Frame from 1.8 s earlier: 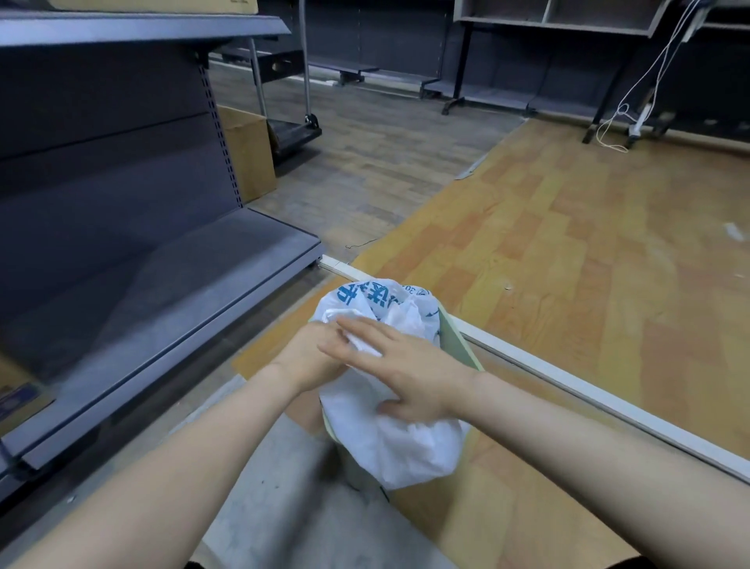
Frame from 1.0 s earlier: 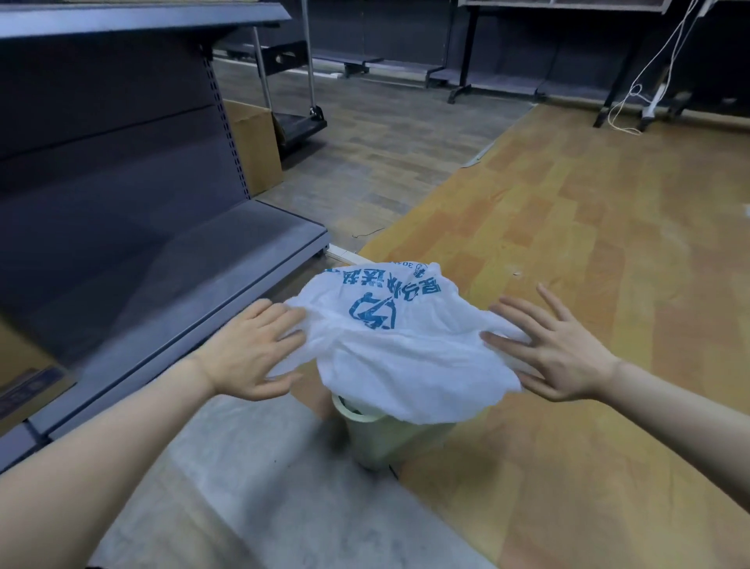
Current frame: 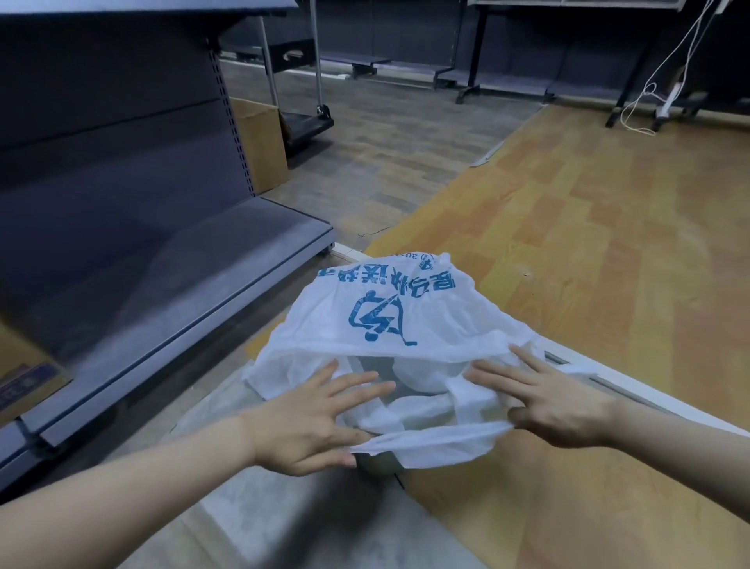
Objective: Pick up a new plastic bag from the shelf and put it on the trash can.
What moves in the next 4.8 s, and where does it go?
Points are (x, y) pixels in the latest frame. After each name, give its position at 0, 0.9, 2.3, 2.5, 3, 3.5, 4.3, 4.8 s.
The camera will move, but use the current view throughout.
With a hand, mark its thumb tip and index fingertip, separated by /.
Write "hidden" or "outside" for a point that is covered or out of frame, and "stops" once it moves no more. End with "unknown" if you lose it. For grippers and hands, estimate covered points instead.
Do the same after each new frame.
white plastic bag with blue print: (393, 355) (402, 340) (397, 356) (402, 362) (394, 345) (387, 357) (383, 359) (402, 385)
left hand: (360, 451)/(369, 440) (351, 323)/(345, 268) (384, 386)/(388, 358) (373, 428)/(381, 383) (356, 381)/(371, 373) (323, 385)/(323, 397) (337, 435)/(335, 398) (345, 417)/(336, 399)
right hand: (512, 415)/(536, 422) (486, 352)/(474, 274) (448, 374)/(429, 337) (463, 411)/(440, 353) (490, 364)/(436, 348) (467, 401)/(426, 387) (436, 413)/(433, 376) (364, 370)/(362, 336)

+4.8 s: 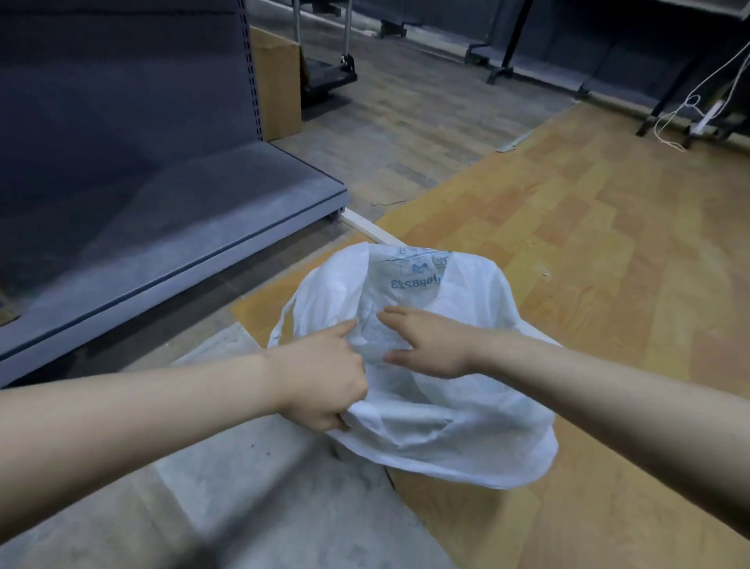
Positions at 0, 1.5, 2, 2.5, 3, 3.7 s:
white plastic bag with blue print: (422, 381) hidden (404, 314) (422, 331) (408, 332) (409, 371)
pale green trash can: hidden hidden (392, 398) (393, 395) (383, 436) hidden

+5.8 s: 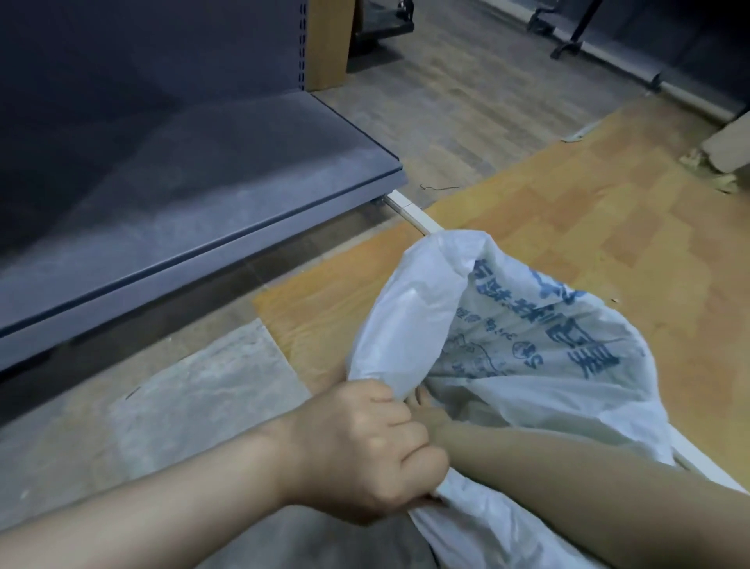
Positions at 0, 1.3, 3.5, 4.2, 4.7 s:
white plastic bag with blue print: hidden (495, 416) hidden hidden (520, 387)
pale green trash can: hidden (403, 493) hidden hidden (364, 436)

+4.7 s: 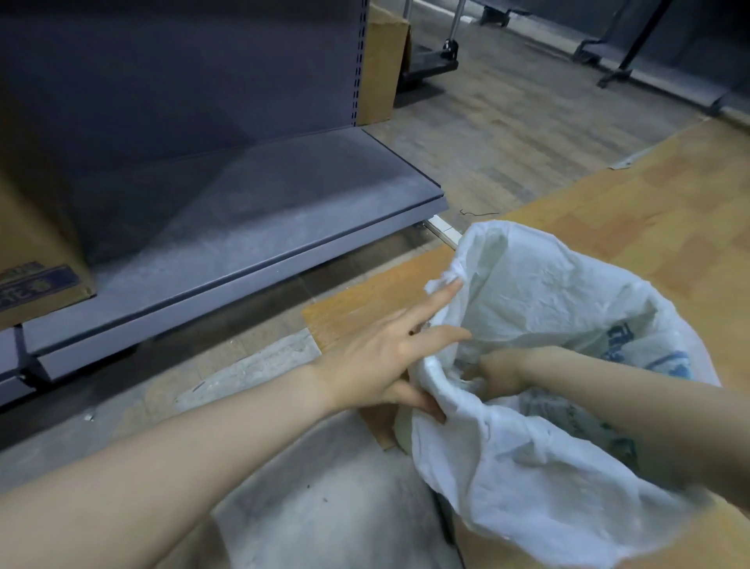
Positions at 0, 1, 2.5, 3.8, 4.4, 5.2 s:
white plastic bag with blue print: (557, 405) (575, 401) (564, 390) (529, 379) (533, 377) (538, 398)
pale green trash can: (405, 434) (507, 560) (495, 512) (487, 492) (505, 530) hidden
left hand: (445, 410)/(464, 331) (475, 436)/(514, 377) (507, 423)/(465, 408) (509, 416)/(459, 397) (539, 422)/(458, 400) (524, 423)/(468, 399)
right hand: (464, 403)/(465, 380) (526, 428)/(581, 479) (504, 488)/(523, 458) (660, 379)/(646, 311) (535, 367)/(540, 340) (482, 359)/(469, 327)

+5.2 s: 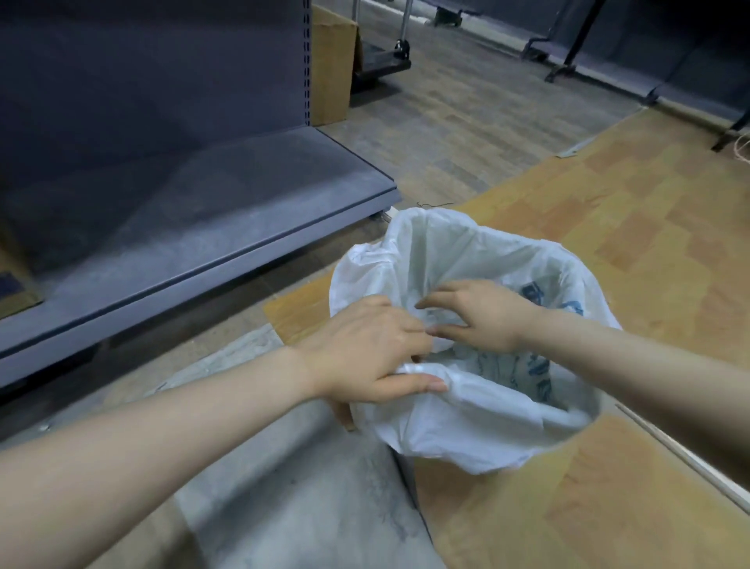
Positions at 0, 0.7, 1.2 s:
white plastic bag with blue print: (469, 358) (471, 349) (494, 315)
left hand: (447, 375)/(405, 363) (464, 374)/(387, 376) (537, 384)/(465, 345)
right hand: (423, 330)/(413, 304) (533, 367)/(512, 355) (572, 356)/(542, 311)

